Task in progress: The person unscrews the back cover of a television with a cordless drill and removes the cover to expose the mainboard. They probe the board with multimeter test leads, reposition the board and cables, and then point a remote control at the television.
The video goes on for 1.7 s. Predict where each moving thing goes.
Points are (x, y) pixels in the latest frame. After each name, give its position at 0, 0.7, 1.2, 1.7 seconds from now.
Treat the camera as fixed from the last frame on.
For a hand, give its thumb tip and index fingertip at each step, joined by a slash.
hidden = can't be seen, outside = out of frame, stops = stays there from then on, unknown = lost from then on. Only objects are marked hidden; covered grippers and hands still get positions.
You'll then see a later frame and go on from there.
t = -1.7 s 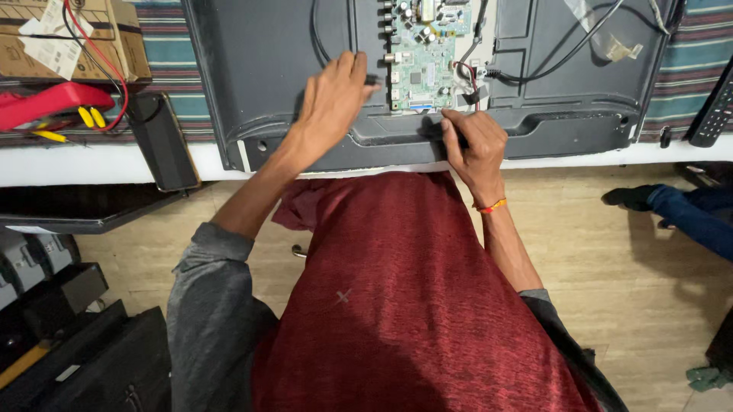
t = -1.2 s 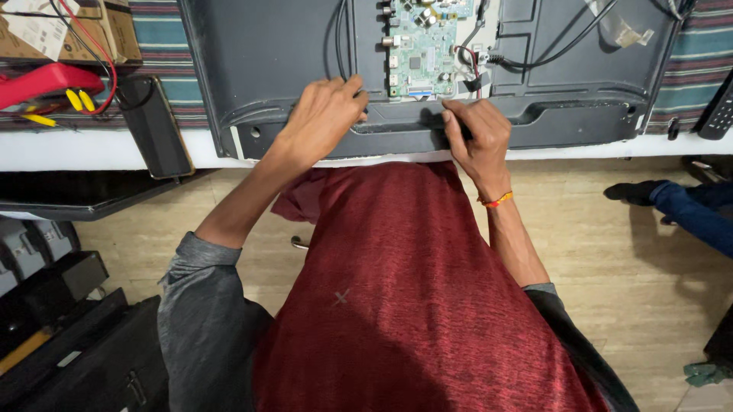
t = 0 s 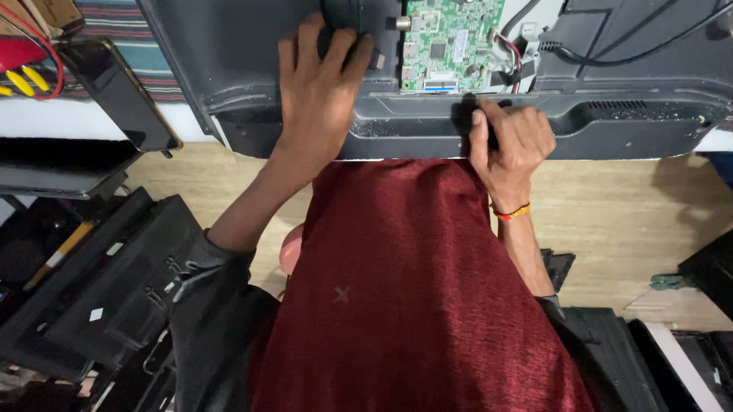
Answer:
black HDMI cable: (341, 37) (381, 50) (385, 50) (384, 39)
left hand: (349, 71)/(363, 39) (381, 69)/(376, 39) (381, 65)/(385, 36) (377, 56)/(384, 28)
right hand: (479, 110)/(481, 105) (477, 110)/(479, 104) (474, 107)/(477, 101) (464, 104)/(474, 94)

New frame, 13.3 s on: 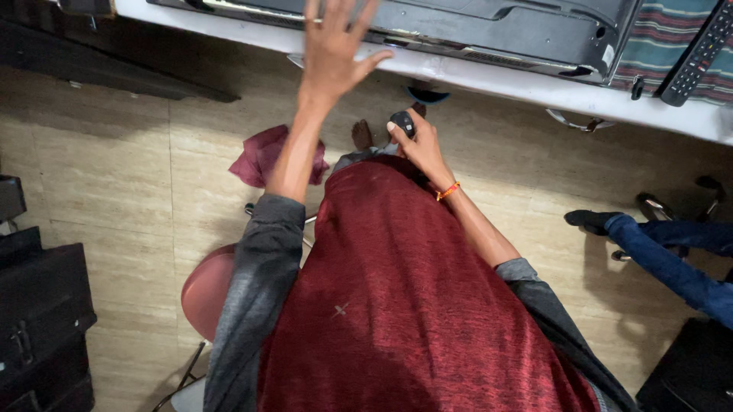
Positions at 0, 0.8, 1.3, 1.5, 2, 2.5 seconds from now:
small black remote control: (402, 124) (405, 119) (404, 123) (403, 121) (401, 121) (472, 106)
right hand: (383, 117)/(391, 121) (390, 111)/(395, 115) (387, 113)/(392, 110) (387, 113)/(391, 104) (386, 115)/(390, 113) (461, 90)/(470, 79)

